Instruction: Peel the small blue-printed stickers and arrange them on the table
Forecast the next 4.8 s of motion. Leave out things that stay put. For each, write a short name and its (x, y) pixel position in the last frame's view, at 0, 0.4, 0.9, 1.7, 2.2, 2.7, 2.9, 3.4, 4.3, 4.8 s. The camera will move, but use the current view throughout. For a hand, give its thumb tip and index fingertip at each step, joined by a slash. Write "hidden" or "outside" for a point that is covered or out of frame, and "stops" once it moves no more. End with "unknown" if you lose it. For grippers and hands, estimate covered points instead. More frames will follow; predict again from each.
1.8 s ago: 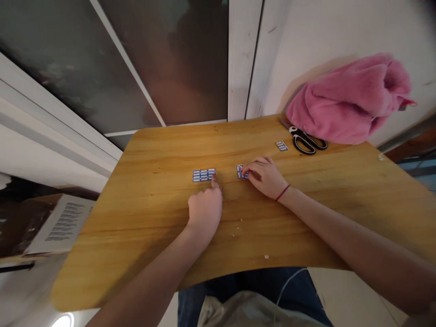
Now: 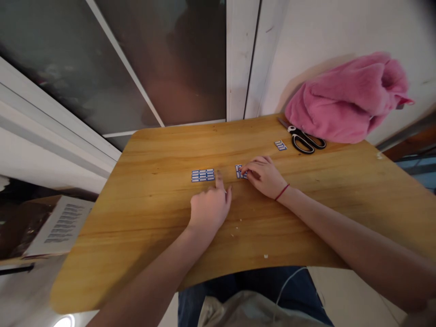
blue-printed sticker piece: (238, 171) (238, 171) (238, 171) (237, 172) (237, 171) (234, 172) stops
left hand: (227, 189)/(217, 174) (239, 192)/(245, 191) (236, 189)/(241, 184) (247, 196)/(246, 179) (244, 195)/(246, 179) (243, 193)/(247, 183) (242, 193)/(246, 185) (242, 193)/(247, 182) (232, 187)/(231, 174) (233, 190)/(232, 178)
right hand: (248, 171)/(242, 175) (255, 167)/(246, 162) (253, 177)/(246, 166) (257, 171)/(245, 168) (257, 171)/(242, 169) (255, 171)/(239, 167) (253, 175)/(238, 172) (253, 175)/(238, 175) (252, 179)/(237, 180) (253, 178)/(237, 179)

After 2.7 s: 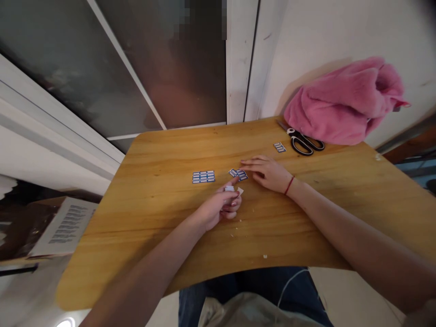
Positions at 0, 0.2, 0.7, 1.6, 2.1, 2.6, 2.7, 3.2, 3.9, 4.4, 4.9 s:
stack of white-backed sticker pieces: (233, 190) (233, 190) (231, 190) hidden hidden hidden hidden hidden hidden (224, 187) (226, 188)
left hand: (242, 194)/(246, 184) (242, 194)/(245, 186) (241, 193)/(246, 184) (232, 188)/(231, 175) (233, 191)/(232, 179) (229, 187)/(234, 176) (230, 187)/(234, 176) (229, 188)/(234, 175) (230, 188)/(236, 176) (231, 184)/(235, 173) (243, 187)/(245, 183)
right hand: (254, 173)/(239, 169) (253, 176)/(238, 173) (252, 177)/(238, 176) (252, 181)/(237, 182) (253, 180)/(237, 180) (253, 178)/(241, 178) (253, 178)/(241, 178) (252, 179)/(239, 178) (250, 178)/(241, 178) (254, 174)/(244, 176) (238, 182)/(236, 180)

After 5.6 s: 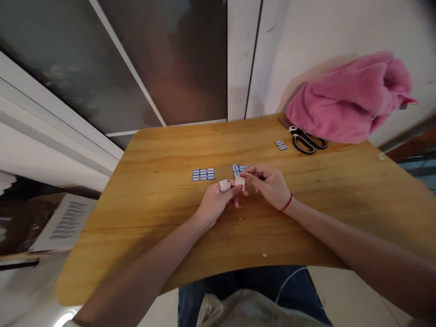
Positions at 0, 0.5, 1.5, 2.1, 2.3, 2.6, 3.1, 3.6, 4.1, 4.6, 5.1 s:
blue-printed sticker piece: (240, 182) (234, 176) (222, 174) (216, 173) stops
blue-printed sticker piece: hidden hidden hidden hidden hidden hidden hidden hidden (235, 182) (249, 167) (255, 166)
stack of white-backed sticker pieces: (225, 185) (240, 202) (246, 213) (245, 211) (246, 211) (246, 211) (243, 208) (231, 194) (227, 191) (232, 191) (233, 192)
left hand: (244, 185)/(242, 189) (261, 205)/(254, 215) (270, 222)/(264, 232) (269, 221)/(265, 229) (268, 222)/(265, 230) (268, 222)/(266, 229) (263, 217)/(263, 224) (239, 182)/(242, 169) (232, 176)/(236, 170) (238, 182)/(240, 176) (239, 184)/(241, 177)
right hand: (241, 175)/(240, 177) (236, 180)/(234, 181) (228, 189)/(220, 177) (231, 187)/(218, 181) (230, 188)/(218, 181) (231, 188)/(217, 182) (231, 189)/(218, 182) (256, 167)/(246, 167) (234, 186)/(234, 180) (254, 167)/(246, 167) (262, 163)/(257, 165)

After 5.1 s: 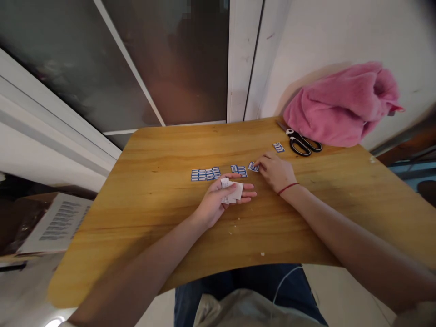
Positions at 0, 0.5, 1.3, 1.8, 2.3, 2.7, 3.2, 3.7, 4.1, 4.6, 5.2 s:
blue-printed sticker piece: hidden hidden (235, 183) (254, 161) (254, 169) (254, 168) hidden hidden hidden (255, 166) (255, 166)
blue-printed sticker piece: hidden hidden hidden hidden hidden hidden (230, 183) (234, 185) (241, 165) (226, 172) (228, 171)
stack of white-backed sticker pieces: (232, 192) (238, 195) (225, 188) (228, 193) (228, 193) (226, 190) (231, 194) (226, 189) (226, 187) (241, 198) (238, 196)
left hand: (239, 184)/(240, 177) (245, 190)/(247, 182) (234, 178)/(233, 178) (234, 178)/(237, 176) (235, 180)/(239, 178) (229, 177)/(235, 176) (244, 186)/(245, 176) (246, 188)/(244, 187) (239, 182)/(241, 187) (252, 197)/(254, 203) (248, 195)/(252, 201)
right hand: (260, 164)/(255, 166) (253, 173)/(252, 177) (236, 185)/(233, 174) (252, 163)/(251, 164) (261, 169)/(257, 171) (255, 167)/(249, 165) (239, 184)/(233, 174) (238, 182)/(239, 181) (242, 166)/(242, 166) (231, 178)/(226, 177) (233, 189)/(223, 178)

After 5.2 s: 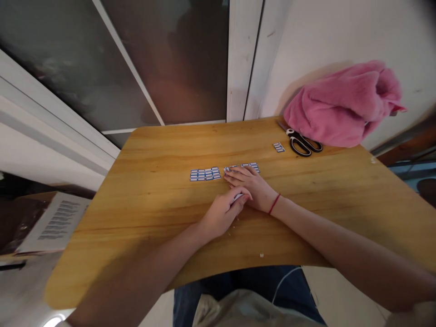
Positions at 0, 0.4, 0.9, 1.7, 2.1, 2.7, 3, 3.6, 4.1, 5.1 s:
blue-printed sticker piece: (233, 169) (233, 168) (232, 169) (247, 150) (255, 150) stops
blue-printed sticker piece: (227, 171) (229, 170) (227, 173) (242, 153) (250, 153) stops
right hand: (232, 189)/(222, 178) (233, 188)/(224, 178) (236, 191)/(228, 178) (249, 164)/(242, 156) (259, 162)/(250, 156) (259, 166)/(249, 158) (260, 166)/(250, 158) (264, 164)/(248, 157) (262, 166)/(248, 157) (260, 169)/(249, 168)

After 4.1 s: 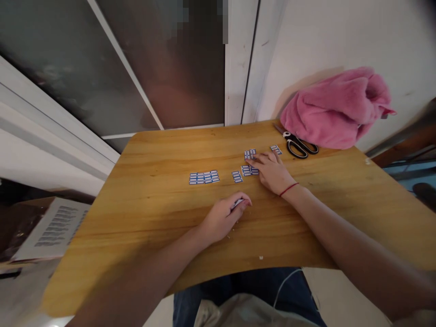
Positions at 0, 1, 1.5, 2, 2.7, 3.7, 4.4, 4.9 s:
blue-printed sticker piece: hidden hidden hidden (232, 187) (236, 182) (229, 189) (230, 179) (229, 178)
stack of white-backed sticker pieces: (237, 203) (238, 202) (228, 191) (232, 198) (243, 213) (245, 238) (246, 221) (232, 192)
left hand: (248, 202)/(250, 207) (248, 202)/(249, 207) (240, 188)/(243, 196) (239, 187)/(246, 185) (257, 219)/(268, 220) (260, 256)/(276, 254) (260, 233)/(271, 232) (242, 193)/(248, 184)
right hand: (260, 168)/(246, 160) (259, 171)/(247, 171) (257, 173)/(249, 175) (244, 178)/(234, 171) (237, 185)/(235, 186) (233, 196)/(230, 196) (242, 181)/(232, 178) (247, 177)/(238, 174)

